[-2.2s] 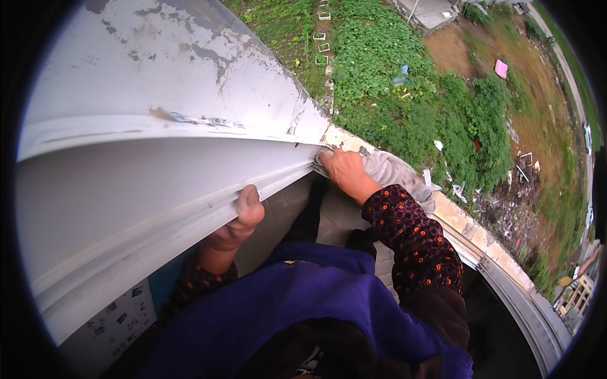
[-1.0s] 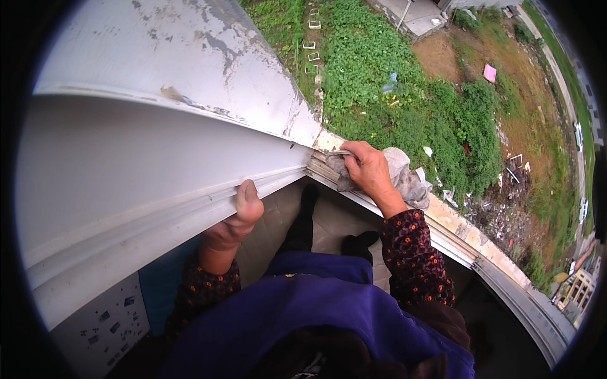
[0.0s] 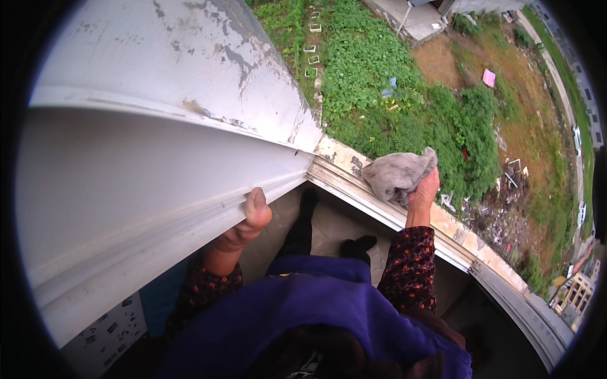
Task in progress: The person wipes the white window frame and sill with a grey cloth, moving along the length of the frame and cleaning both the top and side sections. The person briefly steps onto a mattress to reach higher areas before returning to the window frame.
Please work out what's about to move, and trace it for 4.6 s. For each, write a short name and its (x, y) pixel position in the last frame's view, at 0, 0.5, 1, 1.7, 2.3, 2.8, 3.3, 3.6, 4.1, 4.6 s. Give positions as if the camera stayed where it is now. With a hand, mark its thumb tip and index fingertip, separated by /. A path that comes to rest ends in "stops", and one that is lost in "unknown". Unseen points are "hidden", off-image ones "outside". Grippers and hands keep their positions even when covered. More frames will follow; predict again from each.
grey cloth: (398, 175) (390, 184) stops
right hand: (428, 159)/(421, 153) (326, 169)/(326, 163) (328, 170)/(327, 164) (327, 168)/(326, 164) (327, 173)/(323, 169) (325, 173)/(325, 169) (323, 184)/(316, 178) (329, 185)/(327, 181) (320, 183)/(318, 172) (325, 188)/(323, 182)

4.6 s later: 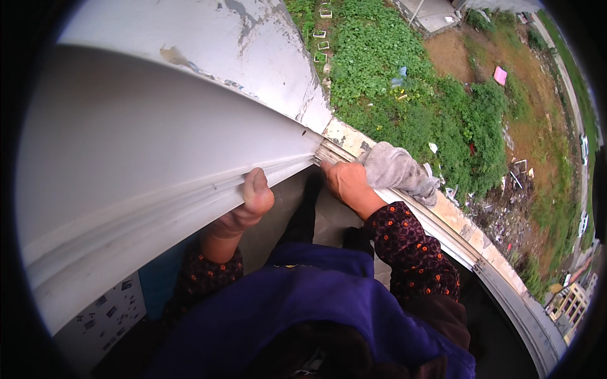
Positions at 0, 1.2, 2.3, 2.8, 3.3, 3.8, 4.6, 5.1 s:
grey cloth: (395, 171) (439, 195) (405, 179) (472, 203) (424, 197) (425, 204) (387, 178) (385, 181)
left hand: (250, 161)/(246, 167) (253, 155)/(246, 164) (251, 152)/(247, 163) (250, 147)/(244, 160) (245, 148)/(243, 159) (248, 146)/(239, 156) (251, 153)/(245, 163) (246, 158)/(245, 164)
right hand: (328, 173)/(326, 167) (393, 161)/(392, 161) (335, 168)/(334, 157) (519, 192)/(532, 186) (383, 198)/(384, 194) (355, 174)/(353, 162) (328, 180)/(334, 175) (312, 181)/(316, 160)

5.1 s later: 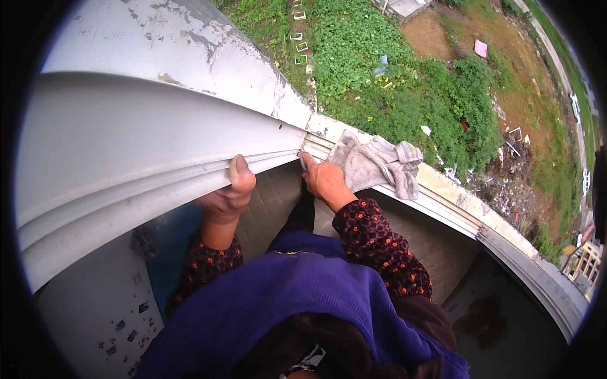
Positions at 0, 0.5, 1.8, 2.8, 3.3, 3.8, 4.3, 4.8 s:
grey cloth: (375, 164) (399, 162) (352, 169) (414, 180) (410, 175) (408, 166) (411, 158) hidden
left hand: (235, 153)/(233, 158) (246, 145)/(237, 154) (244, 150)/(240, 156) (324, 177)/(293, 159) (321, 160)/(297, 154) (296, 233)/(291, 219) (294, 302)/(297, 304) (267, 309)/(271, 308)
right hand: (305, 174)/(306, 154) (392, 183)/(392, 179) (304, 153)/(305, 147) (435, 186)/(436, 181) (425, 184)/(427, 177) (405, 176)/(411, 170) (408, 171)/(411, 156) (270, 230)/(262, 219)

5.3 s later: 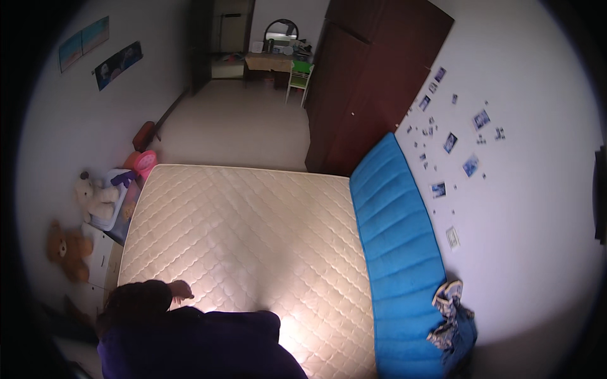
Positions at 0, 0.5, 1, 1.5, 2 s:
left hand: (194, 297)/(188, 300) (193, 240)/(193, 245) (205, 196)/(204, 199) (207, 200)/(207, 206) (167, 236)/(169, 245)
right hand: (308, 322)/(313, 319) (324, 333)/(328, 331) (336, 232)/(341, 230) (324, 152)/(326, 151) (315, 120)/(316, 118)

